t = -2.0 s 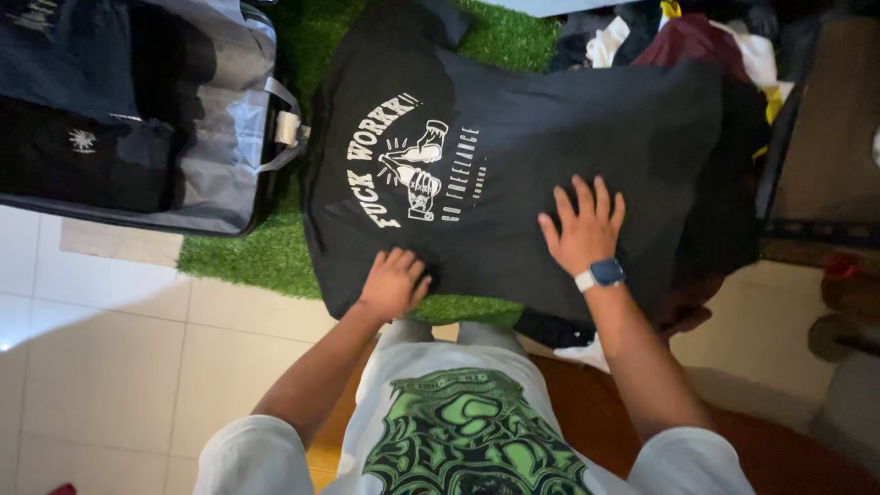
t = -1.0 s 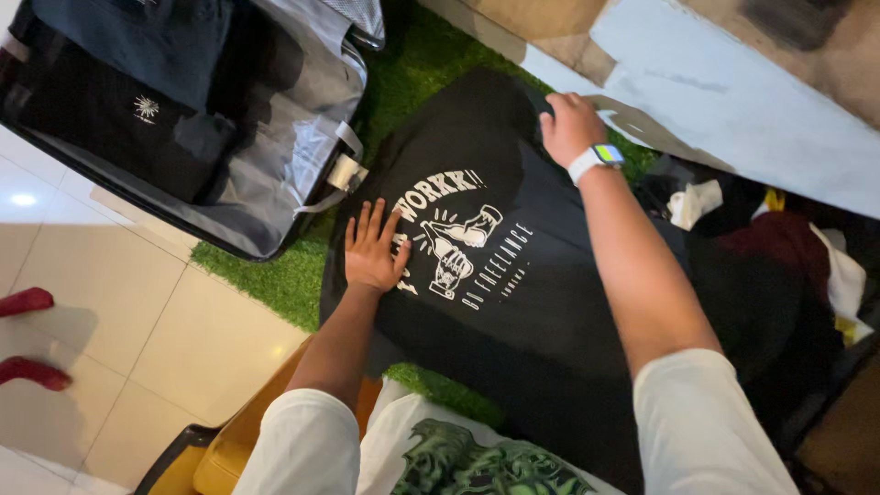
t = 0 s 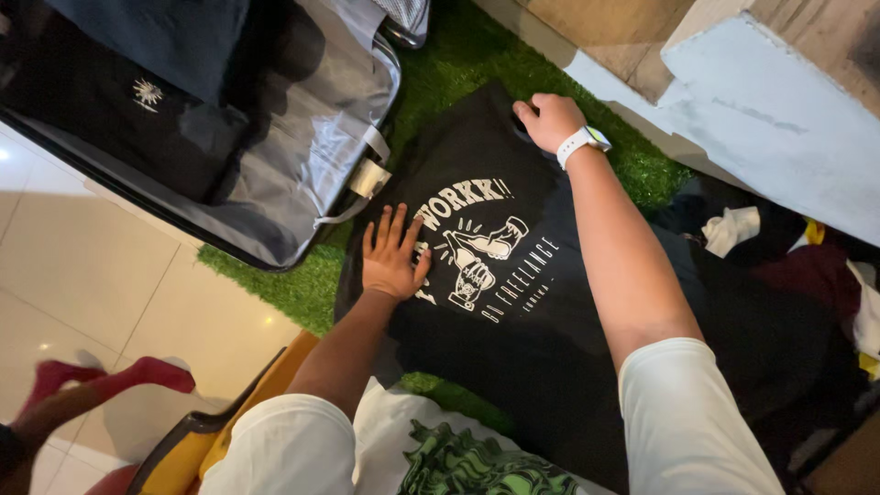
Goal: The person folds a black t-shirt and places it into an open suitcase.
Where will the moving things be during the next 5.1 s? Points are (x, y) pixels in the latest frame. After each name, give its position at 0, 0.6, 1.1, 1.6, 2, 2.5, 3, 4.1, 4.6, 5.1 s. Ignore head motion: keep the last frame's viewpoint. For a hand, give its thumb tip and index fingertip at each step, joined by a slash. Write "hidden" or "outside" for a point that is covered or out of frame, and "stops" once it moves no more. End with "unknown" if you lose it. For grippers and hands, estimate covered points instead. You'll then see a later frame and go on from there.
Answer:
black t-shirt with white print: (567, 300) (559, 296) (557, 292) (559, 295) (554, 295) (560, 297) (561, 300) (546, 315) (546, 315) (532, 281)
left hand: (427, 253)/(418, 216) (423, 251)/(414, 214) (419, 254)/(409, 217) (419, 256)/(410, 218) (419, 258)/(411, 220) (417, 260)/(407, 218) (448, 199)/(445, 155) (409, 269)/(405, 224) (363, 306)/(351, 274) (342, 350)/(337, 338)
right hand: (518, 113)/(529, 118) (519, 103)/(540, 92) (519, 130)/(545, 128) (548, 112)/(563, 100) (551, 74)/(562, 60) (552, 124)/(564, 109) (580, 111)/(592, 109) (586, 410)/(622, 397) (570, 442)/(601, 420) (559, 481)/(591, 434)

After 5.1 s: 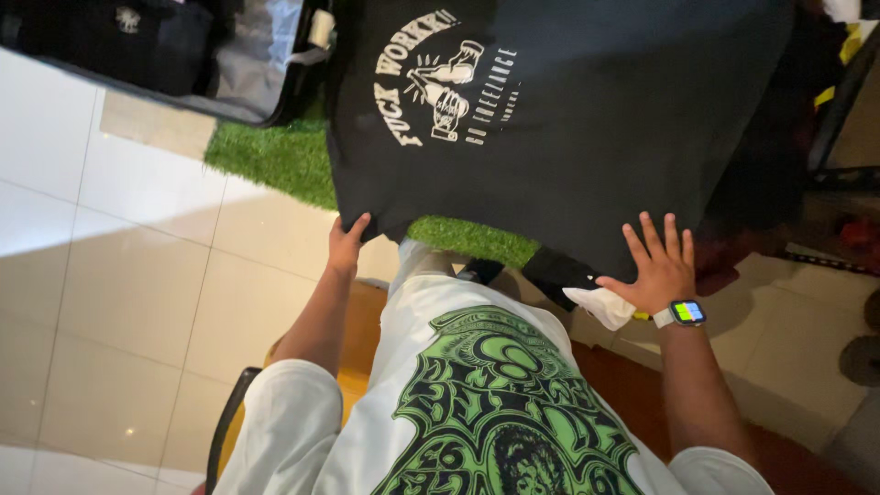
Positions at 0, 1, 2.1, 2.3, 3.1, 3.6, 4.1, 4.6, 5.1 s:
black t-shirt with white print: (543, 110) (546, 107) (548, 121) (547, 113) (553, 111) (549, 124) (553, 145) (558, 147) (570, 144)
left hand: (365, 216)/(360, 212) (367, 208)/(367, 211) (343, 178)/(347, 175) (338, 147)/(330, 144) (322, 173)/(323, 142) (337, 171)/(332, 152) (331, 188)/(338, 163) (333, 186)/(334, 166) (338, 180)/(336, 168)
right hand: (599, 281)/(626, 227) (623, 253)/(624, 243) (670, 251)/(665, 242) (684, 213)/(688, 204) (705, 200)/(716, 172) (470, 208)/(466, 193) (372, 169)/(372, 154) (376, 144)/(398, 120) (422, 87)/(434, 82)

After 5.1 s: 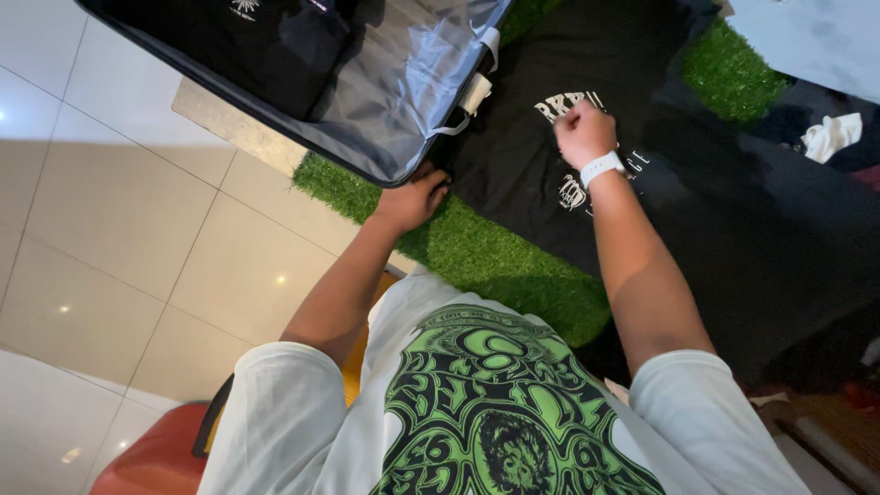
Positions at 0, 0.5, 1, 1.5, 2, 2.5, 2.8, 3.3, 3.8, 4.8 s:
left hand: (444, 192)/(444, 178) (442, 185)/(436, 179) (438, 195)/(439, 174) (440, 183)/(436, 171) (437, 178)/(428, 176) (437, 187)/(425, 186) (438, 187)/(426, 185) (439, 190)/(430, 172) (439, 190)/(438, 172) (447, 186)/(442, 176)
right hand: (555, 121)/(566, 119) (568, 151)/(573, 127) (527, 120)/(520, 110) (532, 118)/(541, 89) (535, 107)/(548, 90) (526, 117)/(532, 100) (529, 112)/(531, 97) (547, 234)/(544, 228) (559, 201)/(568, 198) (574, 177)/(575, 168)

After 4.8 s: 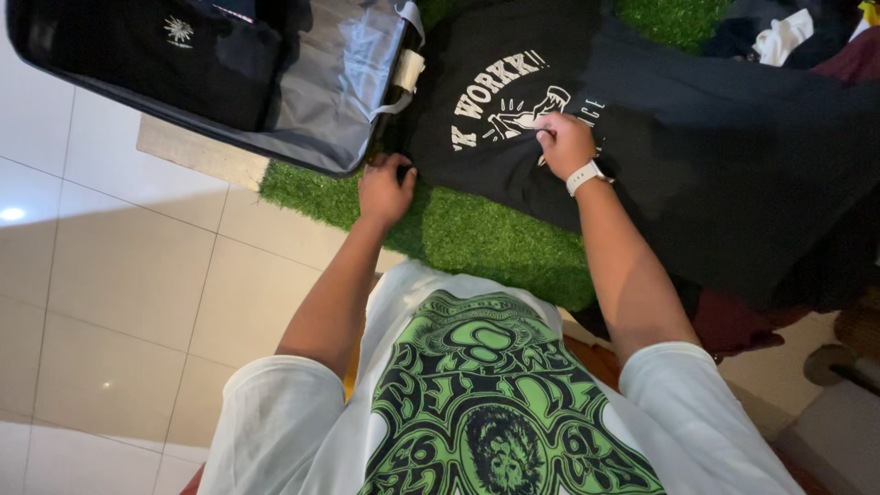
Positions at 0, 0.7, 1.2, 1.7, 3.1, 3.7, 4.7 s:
black t-shirt with white print: (633, 151) (634, 166) (623, 157) (623, 158) (577, 145) (591, 144) (565, 177)
left hand: (414, 172)/(407, 164) (409, 176)/(401, 168) (391, 157)/(383, 149) (456, 189)/(444, 167) (353, 132)/(348, 134) (368, 134)/(367, 142) (339, 179)/(333, 178)
right hand: (538, 134)/(538, 125) (760, 255)/(766, 252) (742, 268)/(761, 253) (755, 254)/(772, 239) (674, 275)/(682, 285) (689, 270)/(703, 272) (664, 311)/(682, 312)

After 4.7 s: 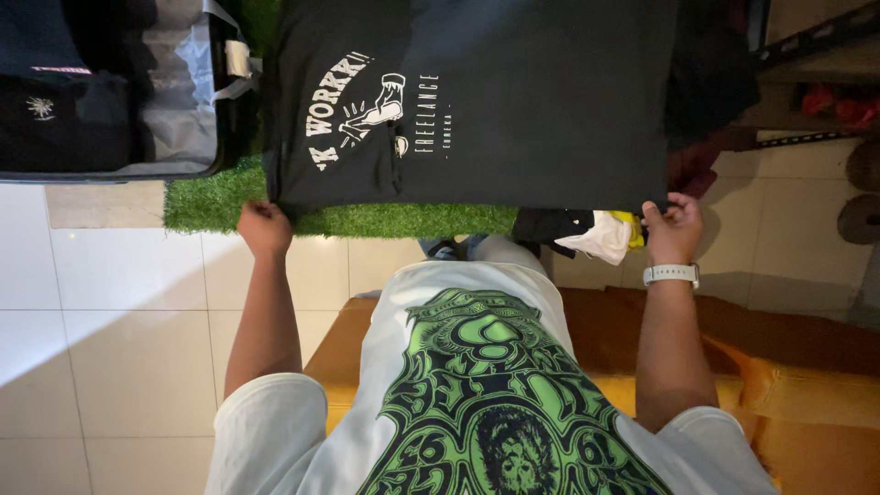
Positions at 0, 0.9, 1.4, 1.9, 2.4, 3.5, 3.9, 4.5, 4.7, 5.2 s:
black t-shirt with white print: (474, 110) (484, 100) (495, 97) (509, 79) (524, 89) (517, 81) (511, 122) (511, 138) stops
left hand: (270, 205)/(265, 207) (279, 190)/(264, 191) (342, 177)/(326, 162) (343, 130)/(337, 110) outside (330, 20)/outside (335, 122)/(328, 115) (319, 123)/(313, 119) (325, 142)/(320, 129) (346, 168)/(343, 156)
right hand: (646, 205)/(667, 198) (648, 202)/(679, 180) (589, 167)/(601, 135) (673, 15)/outside outside (718, 19)/(724, 11) (692, 95)/(696, 86) (698, 106)/(703, 101) (692, 116)/(695, 110) (626, 116)/(641, 117)

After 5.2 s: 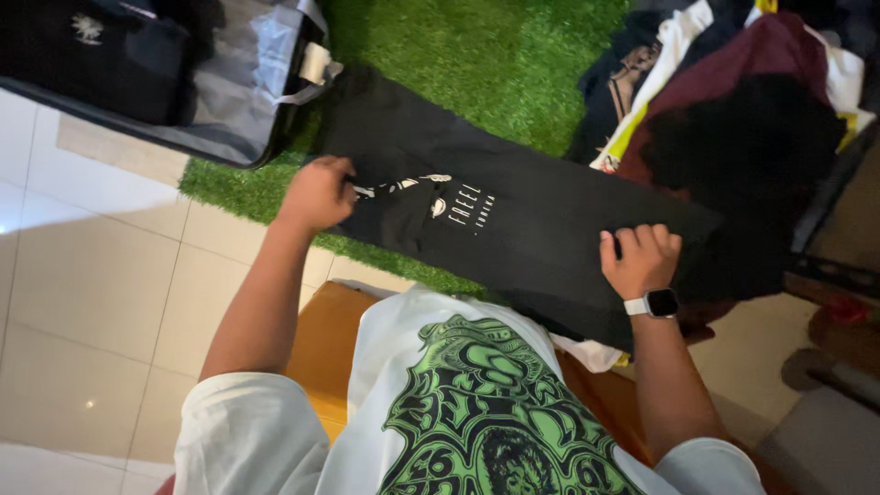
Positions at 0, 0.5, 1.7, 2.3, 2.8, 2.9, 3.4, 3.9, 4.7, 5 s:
black t-shirt with white print: (506, 217) (469, 208) (474, 215) (483, 226) (489, 229) stops
left hand: (346, 186)/(347, 174) (356, 188)/(365, 171) (329, 142)/(333, 135) (343, 113)/(349, 105) (346, 102)/(351, 103) stops
right hand: (607, 233)/(619, 239) (378, 211)/(373, 167) (397, 158)/(409, 150) (411, 187)/(405, 156) (428, 207)/(423, 165) (432, 203)/(427, 165) (434, 178)/(436, 154) (428, 179)/(432, 155) (415, 178)/(416, 150) (438, 151)/(430, 129)

